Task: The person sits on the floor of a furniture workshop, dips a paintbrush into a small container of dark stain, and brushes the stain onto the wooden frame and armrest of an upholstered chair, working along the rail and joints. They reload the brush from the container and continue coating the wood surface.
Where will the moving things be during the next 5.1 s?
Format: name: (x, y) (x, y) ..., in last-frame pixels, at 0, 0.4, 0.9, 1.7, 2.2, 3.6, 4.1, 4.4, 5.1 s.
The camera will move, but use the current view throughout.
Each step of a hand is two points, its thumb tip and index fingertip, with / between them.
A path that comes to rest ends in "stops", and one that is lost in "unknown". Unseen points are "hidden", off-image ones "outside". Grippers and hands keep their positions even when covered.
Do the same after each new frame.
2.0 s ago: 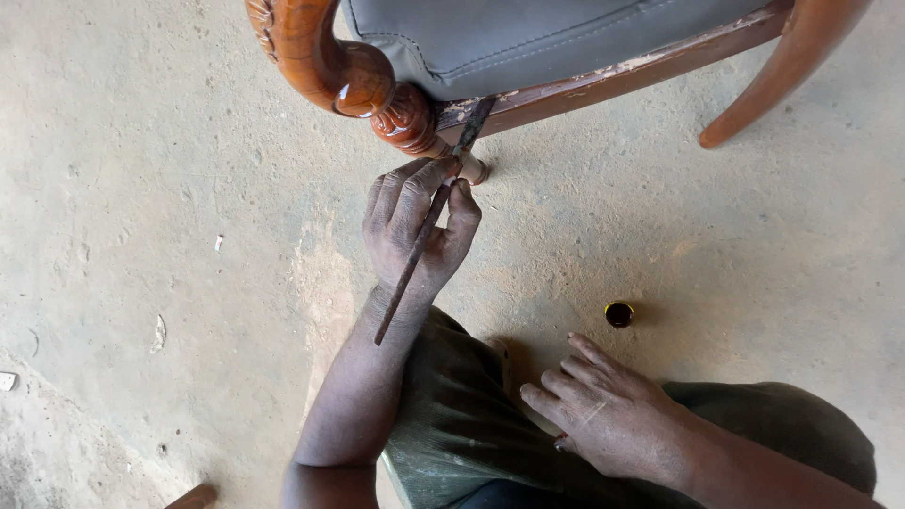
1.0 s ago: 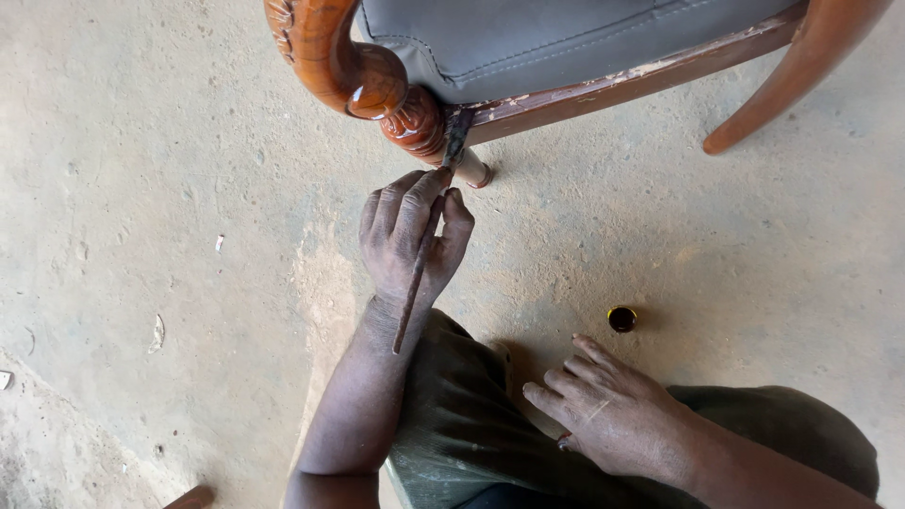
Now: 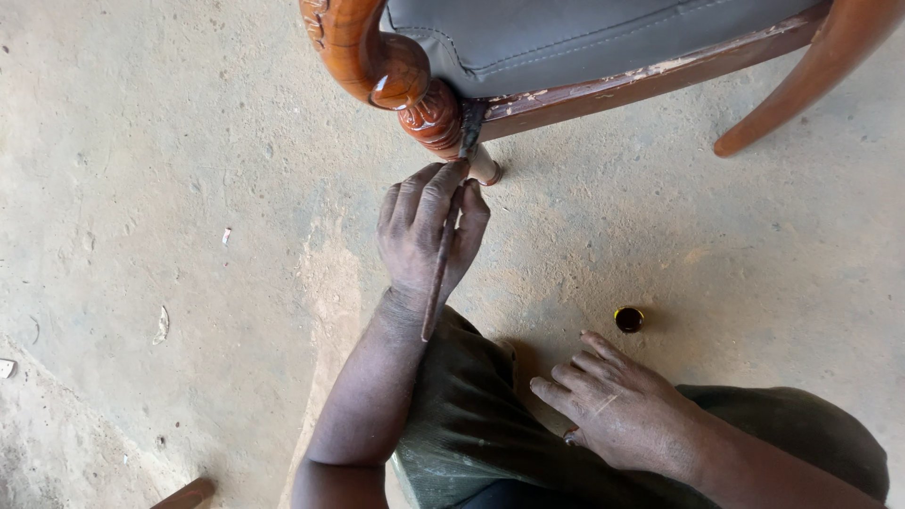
thin wooden paintbrush: (451, 222) (447, 227) (447, 234) (458, 236) (463, 231) (464, 222) (500, 215) (509, 214) (465, 219)
left hand: (467, 187)/(460, 159) (465, 187)/(458, 164) (464, 197)/(457, 172) (476, 194)/(472, 171) (482, 192)/(475, 169) (482, 184)/(471, 161) (517, 184)/(510, 158) (526, 181)/(519, 157) (477, 180)/(467, 156)

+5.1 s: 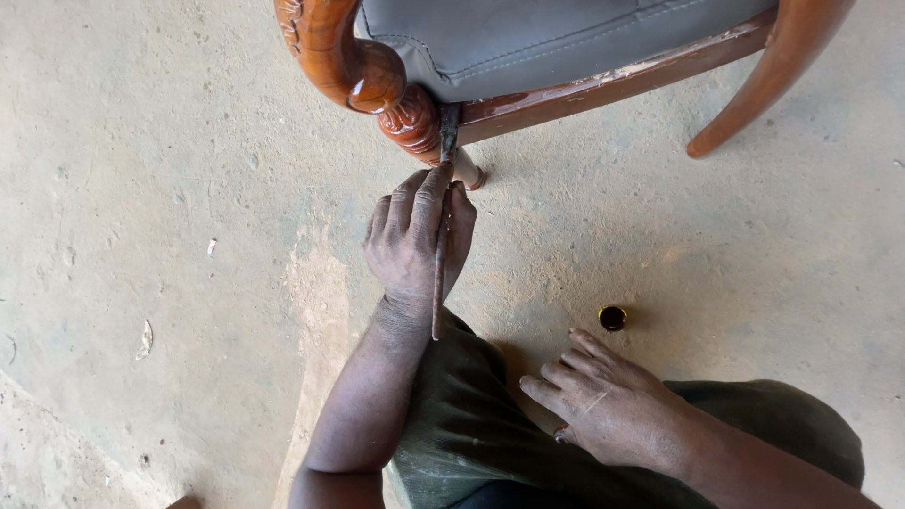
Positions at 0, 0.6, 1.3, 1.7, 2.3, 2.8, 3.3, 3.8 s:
thin wooden paintbrush: (444, 222) (467, 229) (545, 211) (548, 206) (565, 206) (593, 188) (581, 193) (560, 198)
left hand: (455, 185)/(443, 162) (482, 191)/(475, 168) (561, 177)/(560, 152) (567, 170)/(562, 146) (581, 174)/(582, 147) (611, 159)/(611, 133) (602, 156)/(595, 131) (582, 161)/(574, 139)
right hand: (557, 442)/(525, 379) (558, 438)/(529, 378) (566, 449)/(534, 386) (566, 453)/(536, 389) stops

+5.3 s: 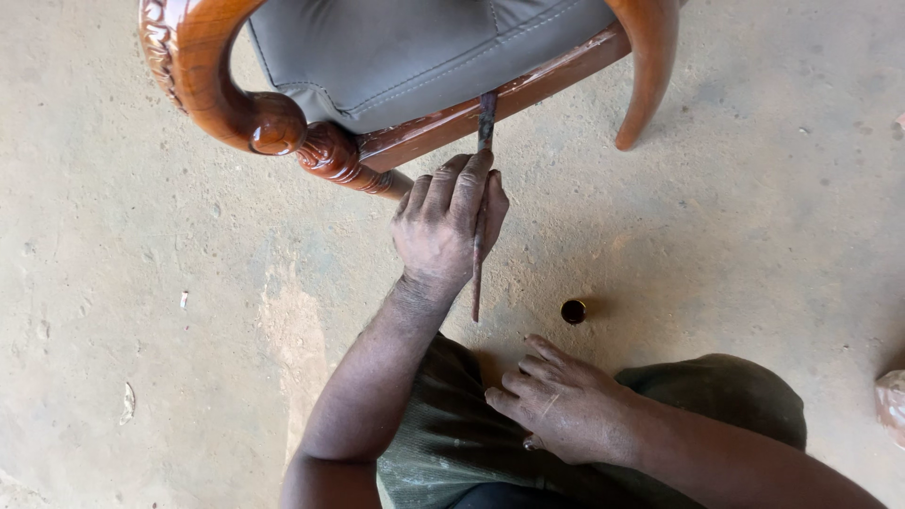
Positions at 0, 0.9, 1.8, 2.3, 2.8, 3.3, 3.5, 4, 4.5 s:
thin wooden paintbrush: (481, 208) (484, 211) (471, 211) (529, 182) (562, 162) (554, 151) (562, 146) (539, 161) (498, 187)
left hand: (491, 174)/(481, 151) (496, 175)/(484, 156) (480, 177)/(468, 158) (542, 152)/(535, 125) (578, 135)/(573, 106) (571, 119)/(562, 88) (577, 116)/(571, 88) (554, 129)/(547, 102) (511, 149)/(499, 129)

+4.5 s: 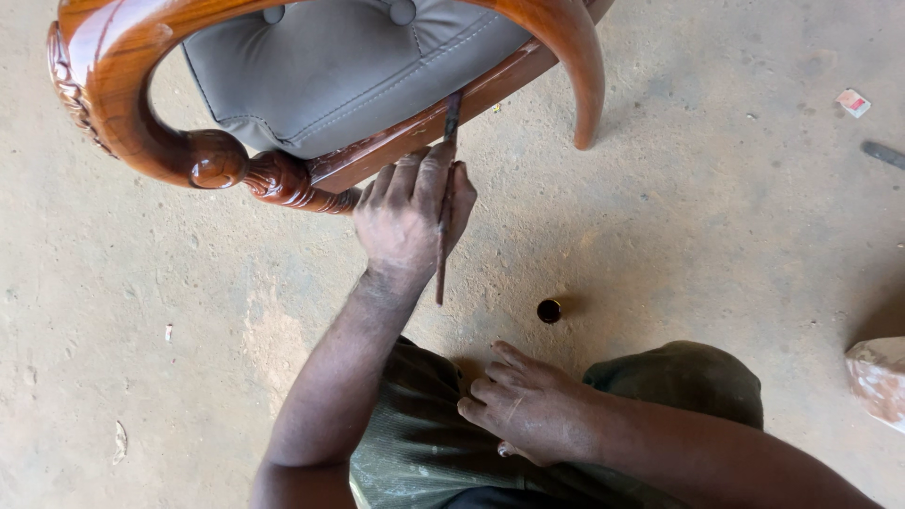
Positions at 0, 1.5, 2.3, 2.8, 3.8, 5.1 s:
thin wooden paintbrush: (447, 198) (505, 158) (414, 219) (424, 214) (343, 255) (327, 261)
left hand: (454, 161)/(441, 142) (519, 127)/(508, 107) (422, 189)/(409, 167) (433, 182)/(419, 161) (348, 221)/(330, 203) (327, 228)/(309, 212)

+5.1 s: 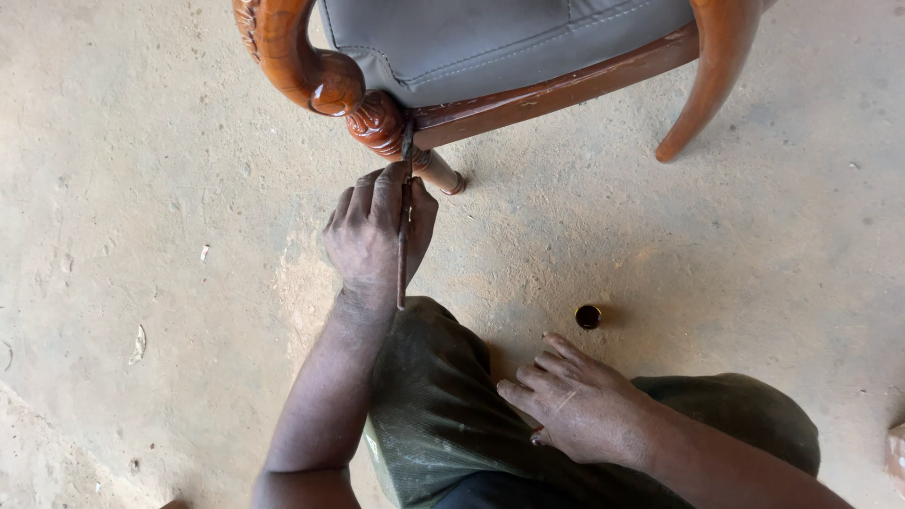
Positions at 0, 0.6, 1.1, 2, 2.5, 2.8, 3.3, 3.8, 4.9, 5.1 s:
thin wooden paintbrush: (404, 213) (416, 205) (411, 197) (433, 199) (519, 182) (545, 172) (523, 176) (518, 179) (629, 133) (629, 134)
left hand: (411, 181)/(400, 160) (429, 171)/(415, 148) (426, 169)/(415, 143) (446, 171)/(435, 150) (538, 155)/(533, 126) (564, 146)/(561, 117) (537, 150)/(531, 123) (533, 152)/(526, 121) (651, 111)/(655, 77) (652, 121)/(645, 95)

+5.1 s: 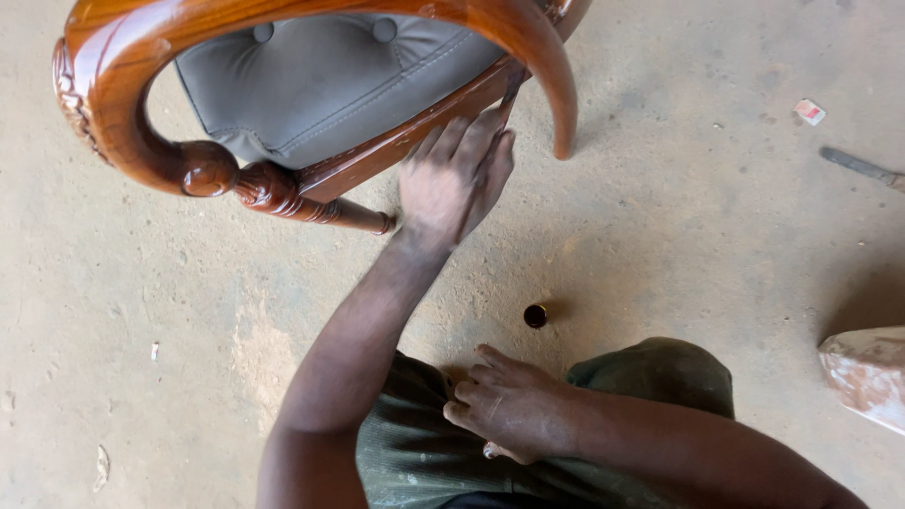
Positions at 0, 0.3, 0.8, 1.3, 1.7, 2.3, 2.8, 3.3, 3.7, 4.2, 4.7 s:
thin wooden paintbrush: (491, 150) (461, 183) (461, 203) (524, 200) (565, 122) (573, 137) (571, 123) (570, 128) (568, 118) (578, 97) (578, 102)
left hand: (506, 135)/(494, 115) (520, 160)/(499, 141) (500, 180)/(492, 156) (554, 177)/(530, 147) (574, 97)/(560, 60) (584, 109)/(561, 74) (580, 98)/(557, 65) (578, 102)/(554, 72) (581, 92)/(558, 64) (586, 86)/(583, 41) (588, 96)/(583, 49)
right hand: (494, 462)/(451, 409) (488, 447)/(446, 395) (502, 431)/(461, 384) (585, 308)/(595, 267) (584, 262)/(592, 231) (599, 269)/(605, 243) (601, 262)/(609, 241) stops

